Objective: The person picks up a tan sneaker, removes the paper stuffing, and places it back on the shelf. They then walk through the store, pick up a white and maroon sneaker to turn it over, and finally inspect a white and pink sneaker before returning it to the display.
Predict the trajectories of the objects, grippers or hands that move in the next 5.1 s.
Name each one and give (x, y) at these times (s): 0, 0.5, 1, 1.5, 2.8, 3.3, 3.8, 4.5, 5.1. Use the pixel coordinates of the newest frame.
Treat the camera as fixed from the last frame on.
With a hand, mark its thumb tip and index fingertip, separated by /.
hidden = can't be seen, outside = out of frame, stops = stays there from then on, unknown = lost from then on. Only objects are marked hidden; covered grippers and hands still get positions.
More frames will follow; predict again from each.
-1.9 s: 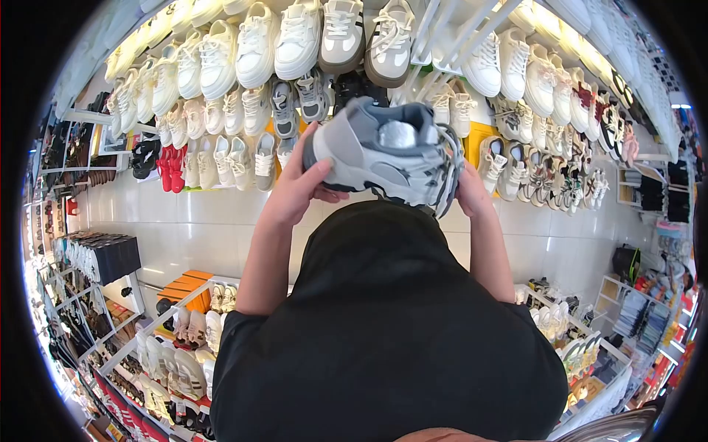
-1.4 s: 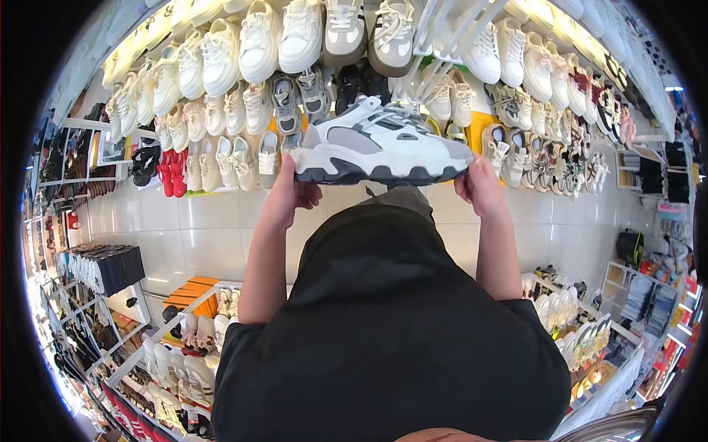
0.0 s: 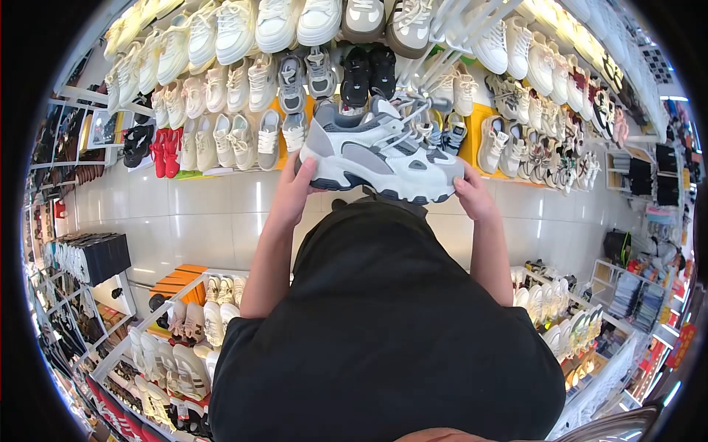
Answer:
gray and white chunky sneaker: (379, 155) (408, 149) (510, 111) (499, 93) (493, 97) (485, 96) (485, 96) hidden hidden
left hand: (310, 156)/(315, 147) (375, 167)/(352, 120) (347, 206)/(331, 196) (357, 253)/(354, 258) (371, 238)/(360, 243) (324, 246)/(323, 250) (253, 255)/(257, 252) (255, 281)/(261, 285) (183, 227)/(187, 230)
right hand: (455, 179)/(443, 158) (463, 158)/(447, 156) (520, 131)/(513, 131) (508, 96)/(504, 102) (477, 102)/(478, 103) (453, 187)/(456, 188) (366, 161)/(366, 163) (297, 163)/(300, 160) (276, 140)/(278, 141)

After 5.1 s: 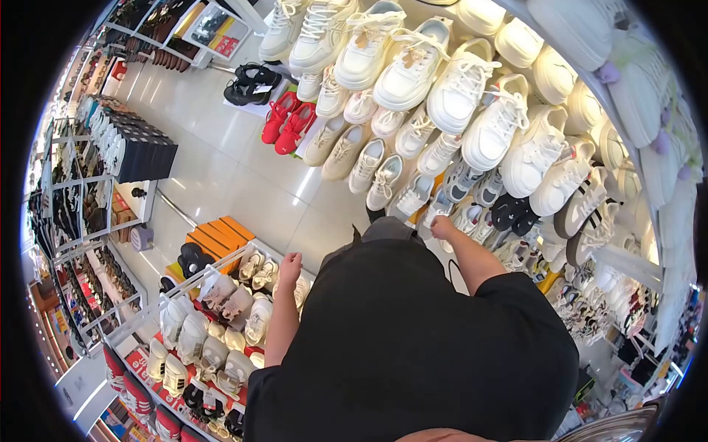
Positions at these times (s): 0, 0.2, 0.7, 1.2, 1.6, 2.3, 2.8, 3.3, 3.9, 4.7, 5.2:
white and pink sneaker: (361, 105) (361, 105) (361, 105) (361, 105) (361, 105) (361, 105) (361, 105) (361, 105) (361, 105) (327, 103) (212, 149)
left hand: (300, 255)/(300, 255) (303, 265)/(301, 268) (285, 239)/(283, 239) (264, 203)/(263, 205) (273, 206)/(272, 207) (260, 218)/(260, 219) (231, 222)/(232, 223) (232, 242)/(234, 244) (194, 219)/(196, 220) (180, 195)/(182, 199) (173, 136)/(184, 129)
right hand: (433, 227)/(433, 228) (437, 228)/(438, 230) (409, 226)/(412, 227) (377, 272)/(378, 275) (380, 282)/(381, 284) (382, 268)/(383, 269) (345, 229)/(348, 232) (339, 196)/(345, 197) (350, 90)/(361, 85) (323, 69)/(337, 59) (196, 140)/(204, 131)

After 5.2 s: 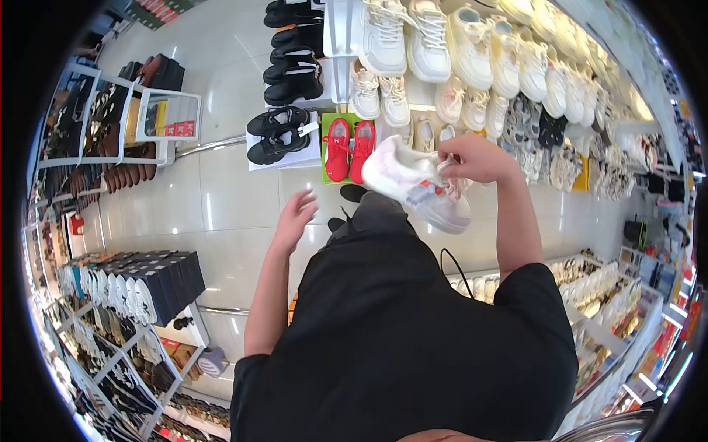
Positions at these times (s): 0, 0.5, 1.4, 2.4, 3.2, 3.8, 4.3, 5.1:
white and pink sneaker: (417, 186) (366, 220) (421, 179) (448, 162) (443, 198) (436, 184) (446, 204) (462, 219)
left hand: (314, 204)/(311, 192) (290, 225)/(308, 207) (383, 212)/(366, 190) (358, 172)/(390, 154) (342, 199)/(354, 151) (407, 204)/(384, 154) (375, 188)/(381, 168) (380, 217)/(380, 189)
right hand: (449, 172)/(451, 159) (445, 199)/(437, 177) (493, 163)/(470, 158) (559, 186)/(516, 135) (530, 199)/(495, 160) (500, 150)/(466, 144) (515, 206)/(491, 158) (511, 203)/(518, 170)

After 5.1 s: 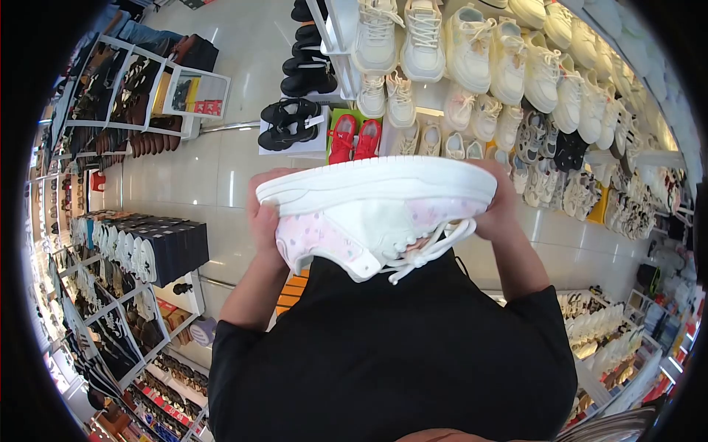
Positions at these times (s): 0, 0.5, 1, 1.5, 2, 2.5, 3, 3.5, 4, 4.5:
white and pink sneaker: (374, 214) (377, 216) (385, 215) (408, 174) (436, 159) (441, 110) (434, 104) (427, 103) stops
left hand: (269, 199)/(290, 176) (278, 212)/(294, 175) (282, 198)/(301, 169) (344, 147)/(362, 149) (350, 194)/(340, 189) (311, 276)/(310, 279) (352, 305)/(347, 304) (329, 277)/(326, 275) (265, 252)/(266, 247) (264, 284)/(262, 283)
right hand: (448, 207)/(459, 168) (439, 217)/(456, 180) (455, 209)/(484, 178) (478, 178)/(458, 159) (471, 182)/(458, 178) (452, 121)/(450, 125) (426, 118)/(434, 109) (443, 198)/(446, 197) (404, 205)/(404, 203) (346, 206)/(358, 206)

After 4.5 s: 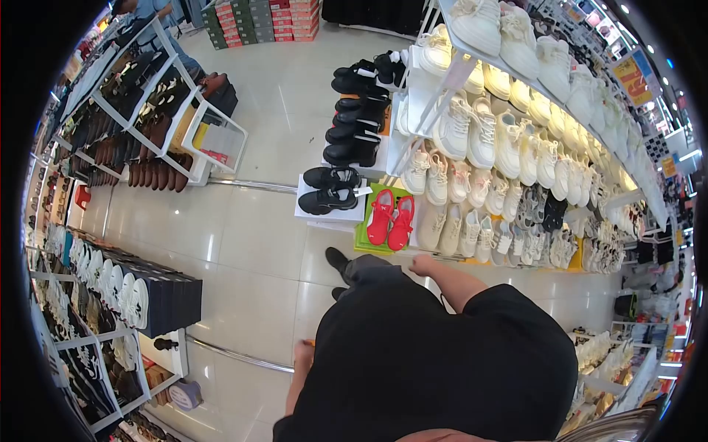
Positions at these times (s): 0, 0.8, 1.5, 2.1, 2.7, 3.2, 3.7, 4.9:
left hand: (311, 345)/(308, 344) (227, 268)/(226, 273) (202, 216)/(204, 219) (195, 182)/(196, 186) (201, 149)/(198, 152) (249, 68)/(248, 71) (276, 52)/(275, 54) (330, 10)/(327, 12)
right hand: (408, 268)/(418, 268) (318, 217)/(322, 217) (324, 237)/(328, 233) (270, 232)/(273, 235) (285, 162)/(288, 166) (319, 83)/(320, 86) (300, 124)/(299, 128) (366, 32)/(366, 36)

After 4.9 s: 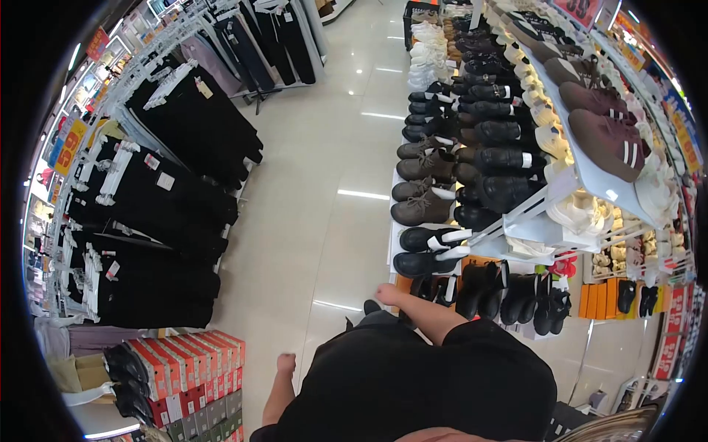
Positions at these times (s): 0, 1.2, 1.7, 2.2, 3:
left hand: (295, 356)/(296, 360) (266, 219)/(267, 221) (278, 214)/(279, 213) (314, 144)/(313, 147) (326, 110)/(326, 113)
right hand: (376, 294)/(379, 294) (350, 221)/(353, 224) (369, 271)/(371, 276) (397, 150)/(398, 156) (396, 153)/(396, 156)

